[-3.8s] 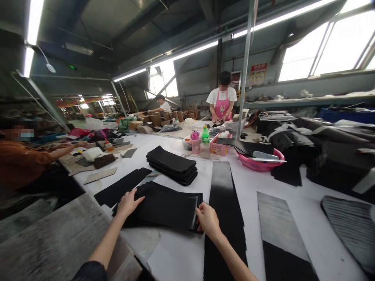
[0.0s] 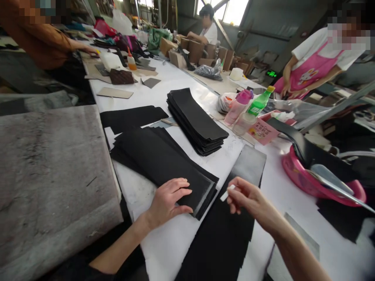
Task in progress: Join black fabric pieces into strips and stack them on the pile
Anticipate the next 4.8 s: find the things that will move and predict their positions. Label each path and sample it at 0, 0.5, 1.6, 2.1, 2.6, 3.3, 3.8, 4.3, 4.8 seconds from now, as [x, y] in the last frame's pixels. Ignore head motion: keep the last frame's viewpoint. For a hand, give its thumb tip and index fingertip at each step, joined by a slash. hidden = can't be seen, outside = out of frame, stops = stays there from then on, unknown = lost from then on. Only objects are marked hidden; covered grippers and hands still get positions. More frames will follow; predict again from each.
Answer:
small white stick: [227, 194] [194, 208] [210, 188] [213, 181] [213, 181] [212, 182] [211, 182] [199, 205] [204, 196]
left hand: [192, 212]/[192, 193] [190, 225]/[189, 194] [191, 222]/[190, 194] stops
right hand: [230, 187]/[230, 191] [194, 204]/[200, 208] [210, 186]/[215, 192] [214, 179]/[218, 185] [214, 178]/[218, 184] [214, 176]/[219, 182] [212, 179]/[215, 185] [202, 197]/[206, 204] [207, 189]/[210, 196]

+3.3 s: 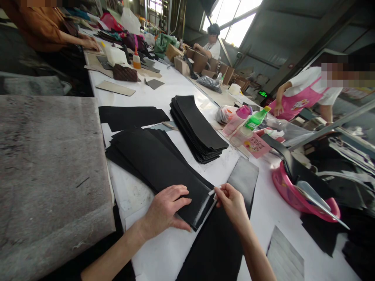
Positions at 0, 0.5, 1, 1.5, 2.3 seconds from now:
small white stick: [213, 192] [213, 192] [201, 216] [205, 206] [214, 188]
right hand: [216, 187]/[219, 193] [214, 190]/[216, 196] [204, 208]/[207, 215] [209, 199]/[211, 207] [216, 185]/[218, 191]

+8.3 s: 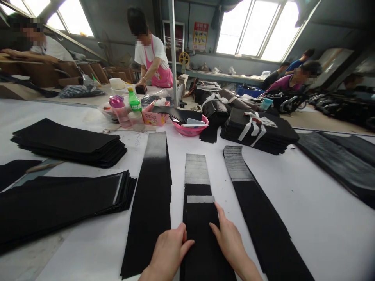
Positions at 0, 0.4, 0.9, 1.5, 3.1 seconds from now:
black fabric strip with a grey glued end: [203, 240] [206, 222] [205, 223] [205, 226] [201, 232]
curved black fabric strip: [265, 232] [265, 232] [265, 232] [264, 232] [250, 256]
left hand: [188, 241]/[185, 241] [203, 242]/[202, 223] [202, 247]/[202, 222] [199, 244]/[202, 225] outside
right hand: [213, 223]/[215, 202] [225, 213]/[221, 205] [243, 185]/[241, 182] [246, 190]/[244, 187] [236, 224]/[240, 226]

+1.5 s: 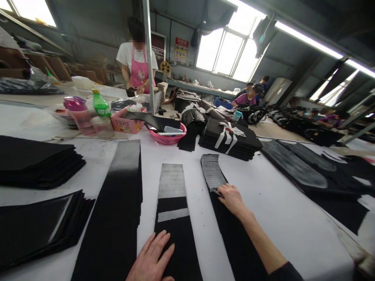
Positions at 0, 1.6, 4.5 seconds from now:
black fabric strip with a grey glued end: [179, 247] [176, 253] [174, 279]
curved black fabric strip: [238, 240] [223, 273] outside
left hand: [171, 271]/[175, 246] outside outside
right hand: [221, 198]/[219, 195] [209, 240]/[214, 240] [244, 248]/[248, 252]

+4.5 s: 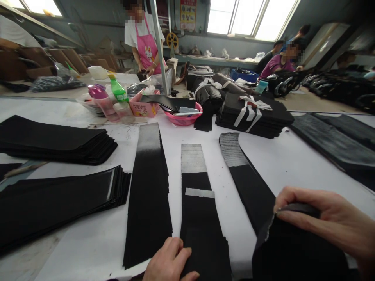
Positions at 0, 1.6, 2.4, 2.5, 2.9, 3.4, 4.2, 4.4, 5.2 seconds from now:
black fabric strip with a grey glued end: [202, 234] [200, 192] stops
curved black fabric strip: [296, 254] [209, 246] [202, 236] [201, 236] [200, 232] stops
left hand: [193, 272]/[189, 254] [193, 271]/[183, 263] [191, 198]/[187, 208] [190, 197]/[186, 208] stops
right hand: [278, 214]/[281, 218] [217, 208]/[219, 211] [214, 200]/[220, 209] [214, 199]/[219, 209] [212, 196]/[218, 206] stops

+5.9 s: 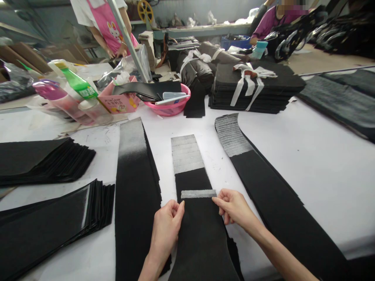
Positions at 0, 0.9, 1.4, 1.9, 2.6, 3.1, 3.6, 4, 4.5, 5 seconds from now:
black fabric strip with a grey glued end: [198, 194] [198, 194] [198, 194] [193, 191] [189, 192] [188, 191] [190, 191] [190, 191] [193, 191] [195, 191]
left hand: [184, 203]/[180, 218] [180, 204]/[178, 209] [179, 208]/[188, 195] [178, 206]/[187, 195] [182, 201]/[187, 198] [182, 197]/[185, 184] [183, 197]/[187, 192] [184, 198]/[189, 192] [185, 200]/[190, 191] [186, 201]/[193, 192]
right hand: [214, 198]/[220, 206] [212, 196]/[217, 199] [211, 191]/[214, 191] [204, 200]/[199, 198] [198, 193]/[197, 189] [195, 192]/[195, 189] [195, 192]/[195, 194] [194, 193]/[196, 195] [197, 194]/[199, 196] [201, 195]/[200, 196]

